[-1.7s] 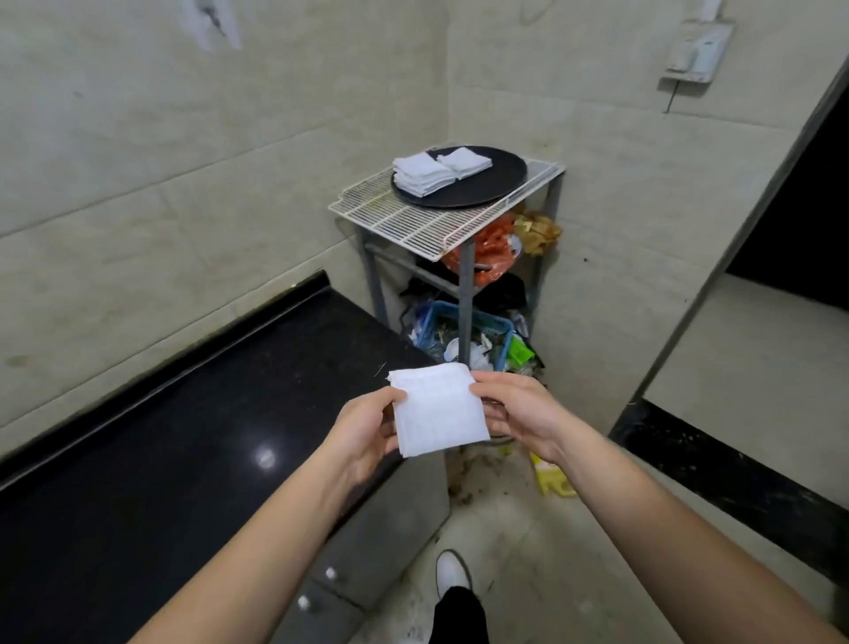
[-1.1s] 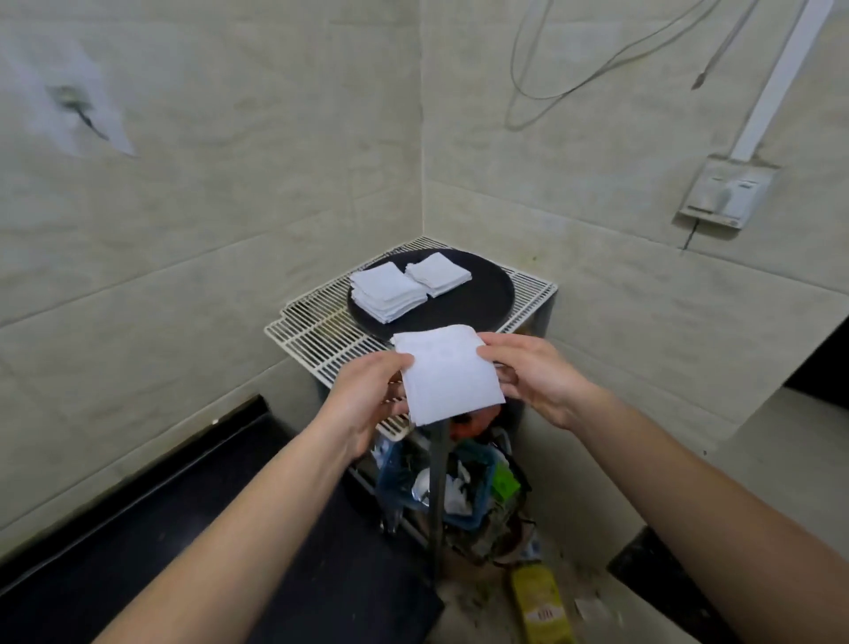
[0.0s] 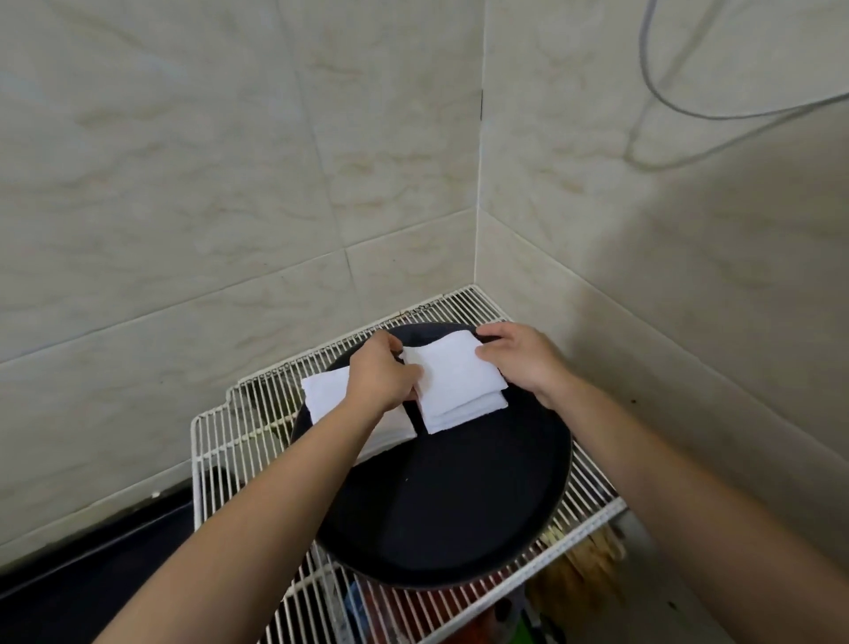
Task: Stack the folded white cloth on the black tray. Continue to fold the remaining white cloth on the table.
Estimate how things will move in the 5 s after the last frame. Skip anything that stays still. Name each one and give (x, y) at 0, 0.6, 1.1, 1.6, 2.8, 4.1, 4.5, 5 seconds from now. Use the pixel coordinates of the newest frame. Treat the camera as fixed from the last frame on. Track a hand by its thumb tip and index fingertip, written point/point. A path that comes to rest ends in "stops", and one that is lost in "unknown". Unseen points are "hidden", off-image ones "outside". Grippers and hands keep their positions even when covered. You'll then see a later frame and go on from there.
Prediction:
white cloth: (455, 373) (456, 380) (432, 397) hidden hidden hidden hidden hidden
left hand: (413, 369)/(401, 351) (412, 358)/(399, 353) (29, 486)/outside unknown
right hand: (483, 351)/(478, 332) (483, 341)/(484, 330) (201, 383)/(213, 346) outside unknown

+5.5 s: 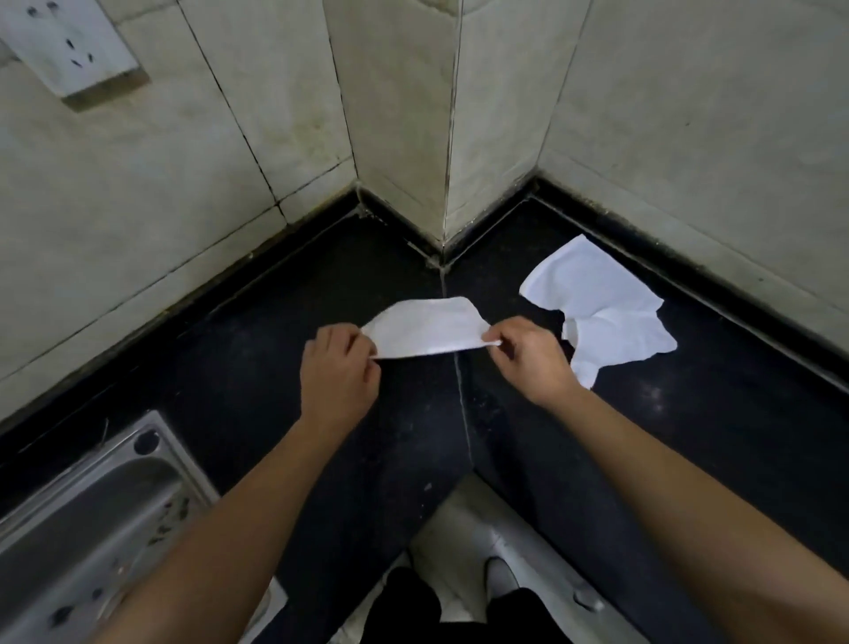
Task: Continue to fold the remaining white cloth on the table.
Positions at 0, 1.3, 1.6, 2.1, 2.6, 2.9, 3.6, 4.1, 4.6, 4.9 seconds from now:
white cloth: (424, 328) (420, 378) (421, 375) (416, 373) (414, 379) (414, 382) (424, 378) (415, 383) (449, 394) (414, 399)
left hand: (362, 359)/(363, 354) (358, 360)/(353, 355) (359, 358)/(355, 355) (364, 391)/(343, 387) (370, 393)/(358, 380) (393, 388)/(380, 359) (398, 387)/(380, 357) (368, 416)/(355, 384) (403, 426)/(388, 393) (338, 415)/(326, 406)
right hand: (495, 349)/(488, 340) (472, 341)/(470, 342) (471, 336)/(468, 337) (475, 360)/(483, 357) (466, 361)/(470, 344) (435, 370)/(439, 340) (466, 365)/(474, 369) (463, 369)/(470, 372) (500, 380)/(502, 383) (425, 380)/(427, 379)

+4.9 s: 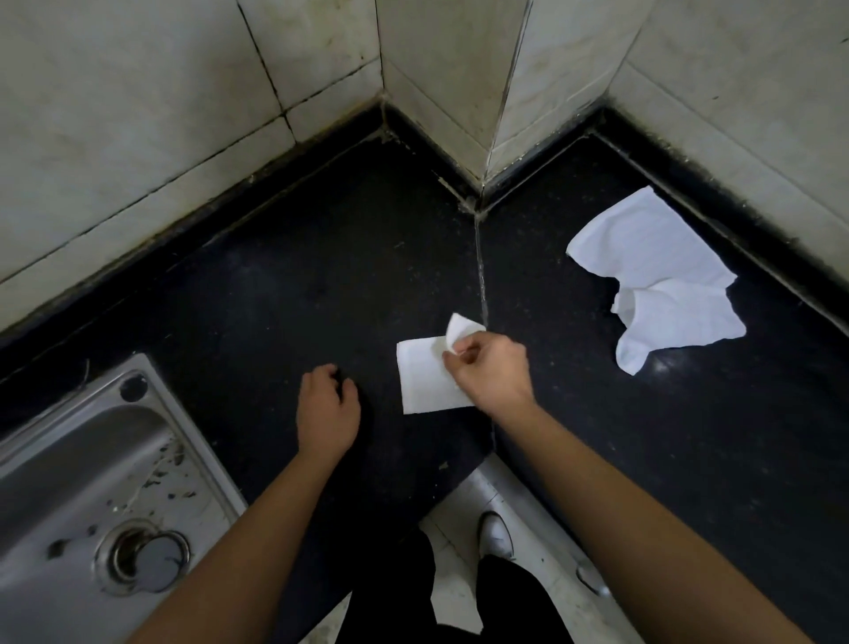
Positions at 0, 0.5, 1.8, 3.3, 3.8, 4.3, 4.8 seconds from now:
white cloth: (435, 370) (432, 363) (436, 373) outside outside hidden hidden
left hand: (347, 380)/(333, 368) (342, 375)/(334, 369) (410, 386)/(399, 349) outside outside unknown
right hand: (450, 350)/(453, 349) (394, 370)/(406, 370) (450, 355)/(456, 360) outside unknown

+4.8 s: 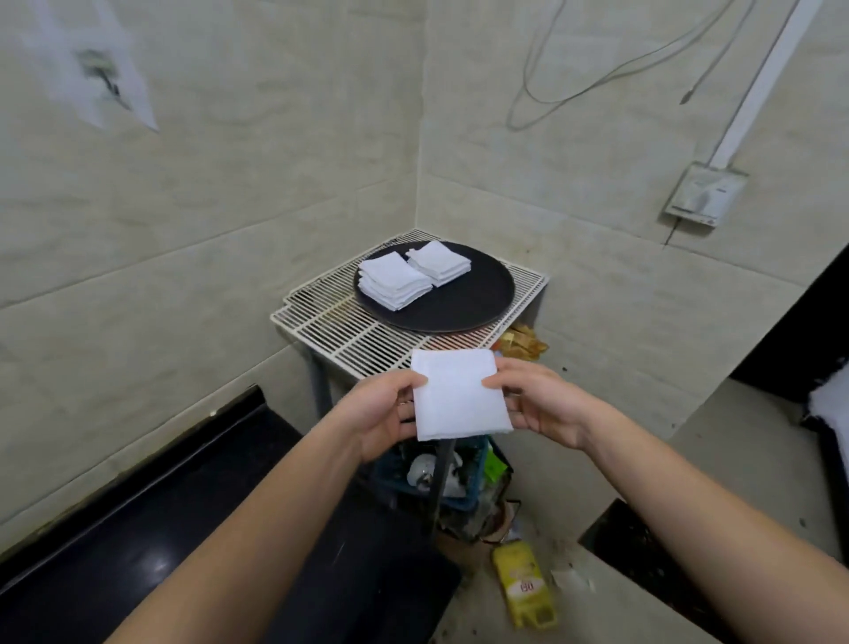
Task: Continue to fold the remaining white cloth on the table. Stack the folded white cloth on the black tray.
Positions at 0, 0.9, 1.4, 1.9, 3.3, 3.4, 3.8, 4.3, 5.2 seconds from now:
white cloth: (459, 393) (450, 241) (443, 248) (445, 251) hidden hidden hidden hidden hidden
left hand: (425, 385)/(436, 380) (429, 246)/(431, 243) (421, 252)/(415, 251) (418, 247)/(420, 249) unknown
right hand: (484, 385)/(468, 369) (455, 235)/(448, 233) (452, 242)/(441, 236) (452, 231)/(447, 228) unknown

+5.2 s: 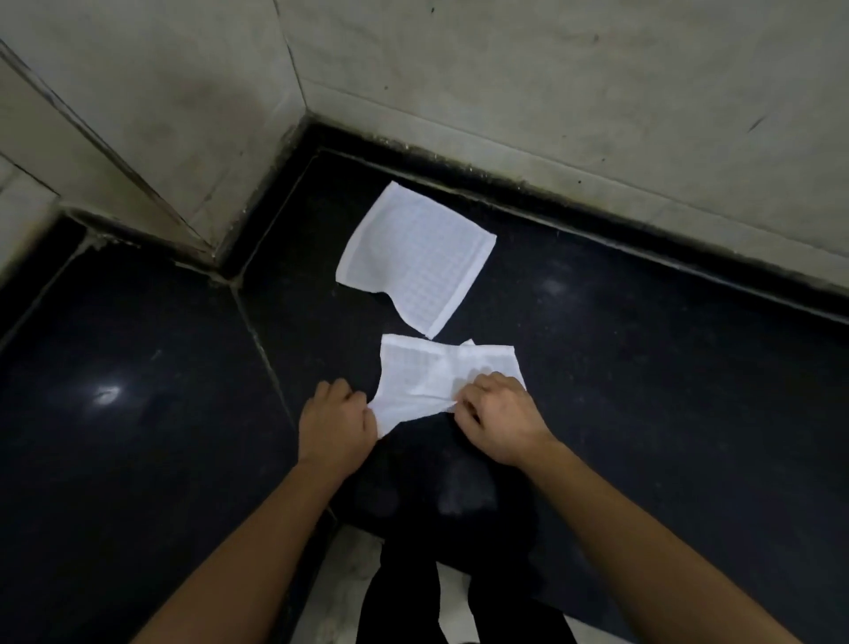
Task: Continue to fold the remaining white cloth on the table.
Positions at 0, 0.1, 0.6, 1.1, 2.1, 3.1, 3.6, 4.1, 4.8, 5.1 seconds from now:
white cloth: (435, 378) (440, 401) (460, 412) (394, 449) (335, 468) (321, 425) (303, 436) (327, 425) (333, 420) (327, 423)
left hand: (361, 415)/(352, 429) (353, 426)/(345, 443) (405, 390)/(416, 355) (314, 451)/(314, 454) (286, 578)/(300, 561) (228, 446)/(219, 442) (266, 457)/(249, 418) (276, 471)/(252, 432) (320, 435)/(290, 398) (306, 455)/(282, 415)
right hand: (461, 402)/(469, 412) (461, 415)/(477, 434) (524, 420)/(529, 420) (474, 415)/(461, 415) (433, 493)/(421, 484) (361, 361)/(359, 351) (314, 412)/(300, 379) (360, 395)/(359, 350) (351, 422)/(345, 373) (343, 422)/(345, 366)

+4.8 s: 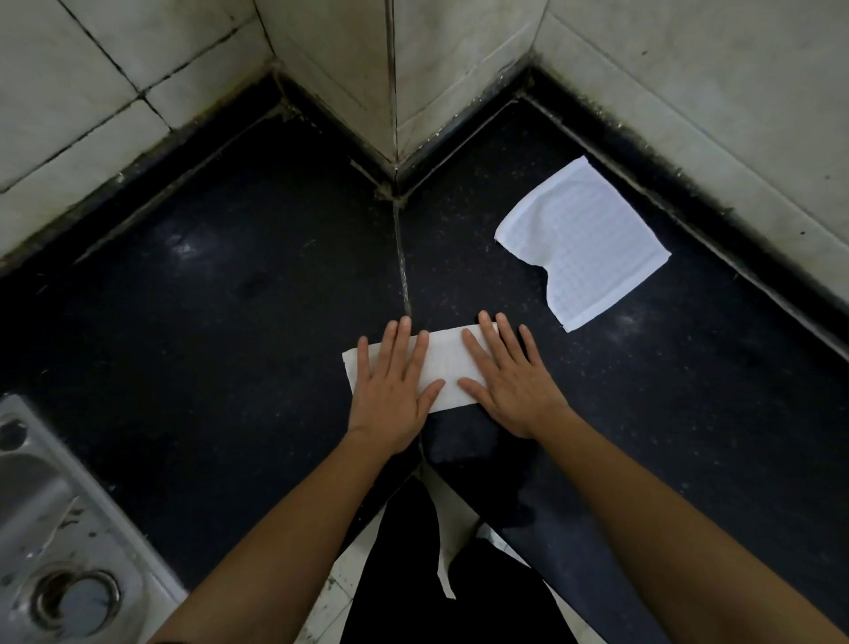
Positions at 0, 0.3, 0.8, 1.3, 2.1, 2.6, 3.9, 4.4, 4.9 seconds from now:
white cloth: (443, 368) (438, 369) (437, 372) (439, 372) (405, 382) (387, 379) stops
left hand: (437, 378)/(417, 332) (419, 391)/(403, 344) (420, 391)/(404, 342) (419, 391)/(403, 344) (325, 386)/(324, 371) (304, 377)/(317, 370) (369, 419)/(347, 353) (373, 430)/(346, 352) (370, 421)/(312, 357)
right hand: (466, 378)/(473, 329) (462, 376)/(478, 323) (483, 361)/(491, 374) (487, 380)/(498, 392) (453, 354)/(454, 346) (374, 414)/(370, 400) (409, 404)/(409, 337) (414, 357)/(430, 352) (406, 363)/(414, 361)

